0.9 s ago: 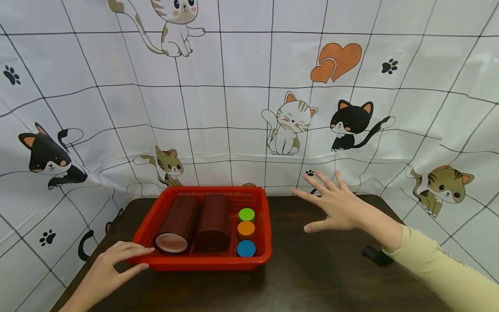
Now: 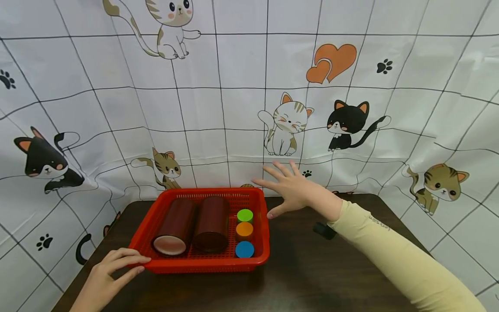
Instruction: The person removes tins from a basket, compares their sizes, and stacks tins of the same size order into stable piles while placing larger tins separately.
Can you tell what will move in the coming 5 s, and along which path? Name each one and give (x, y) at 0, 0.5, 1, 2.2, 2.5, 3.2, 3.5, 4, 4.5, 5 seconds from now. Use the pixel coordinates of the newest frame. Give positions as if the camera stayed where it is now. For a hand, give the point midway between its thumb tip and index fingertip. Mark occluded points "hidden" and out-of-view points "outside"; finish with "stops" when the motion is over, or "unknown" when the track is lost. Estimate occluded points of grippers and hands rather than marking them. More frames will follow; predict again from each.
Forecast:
right hand: (257, 197) (243, 193) (230, 186) (233, 200) (236, 205) (237, 213) (237, 217) stops

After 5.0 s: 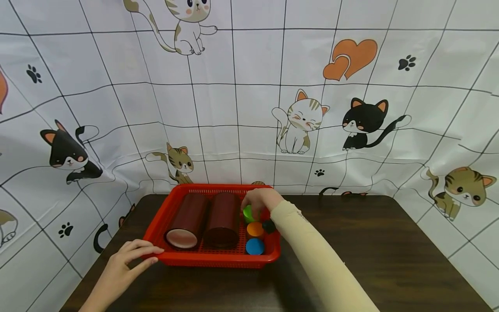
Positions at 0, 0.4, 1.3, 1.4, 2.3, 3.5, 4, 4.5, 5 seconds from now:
small green tin: (249, 213) (249, 210) (253, 201) (255, 200) (280, 197) (300, 213) (301, 217) (301, 220) (302, 222)
right hand: (246, 214) (243, 210) (247, 201) (248, 200) (274, 197) (293, 212) (296, 216) (295, 219) (297, 221)

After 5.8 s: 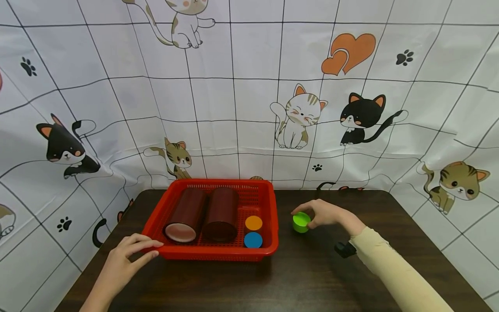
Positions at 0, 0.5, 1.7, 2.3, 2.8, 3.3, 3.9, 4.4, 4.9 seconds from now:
right hand: (297, 219) (297, 222) (298, 227) (298, 227) (297, 227) (297, 227) (296, 224) (293, 211) (282, 198)

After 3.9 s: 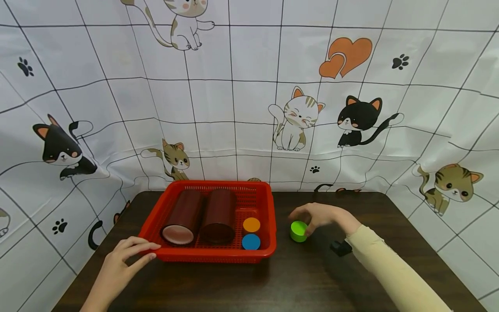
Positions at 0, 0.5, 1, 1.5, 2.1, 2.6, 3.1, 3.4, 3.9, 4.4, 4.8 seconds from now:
right hand: (293, 225) (291, 212) (280, 199) (256, 191) (240, 201) (238, 205) (238, 212) (239, 216) (243, 224) (243, 227) (243, 229)

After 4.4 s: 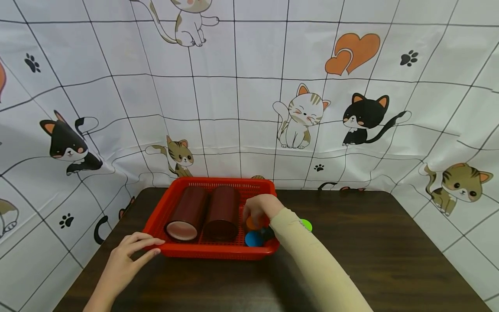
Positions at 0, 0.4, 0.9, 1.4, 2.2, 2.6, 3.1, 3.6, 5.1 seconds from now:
small orange tin: (253, 224) (252, 224) (252, 224) (252, 224) (252, 215) (253, 202) (260, 200) (274, 200) (303, 215)
right hand: (247, 224) (246, 227) (246, 228) (245, 229) (247, 218) (247, 207) (255, 202) (269, 200) (300, 214)

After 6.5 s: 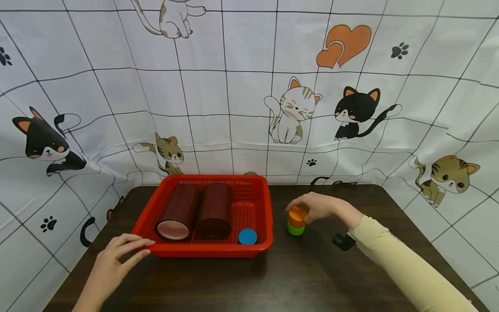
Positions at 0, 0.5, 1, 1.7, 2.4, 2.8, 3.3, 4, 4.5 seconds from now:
right hand: (293, 215) (293, 215) (293, 215) (292, 216) (289, 210) (278, 197) (262, 189) (247, 197) (239, 203)

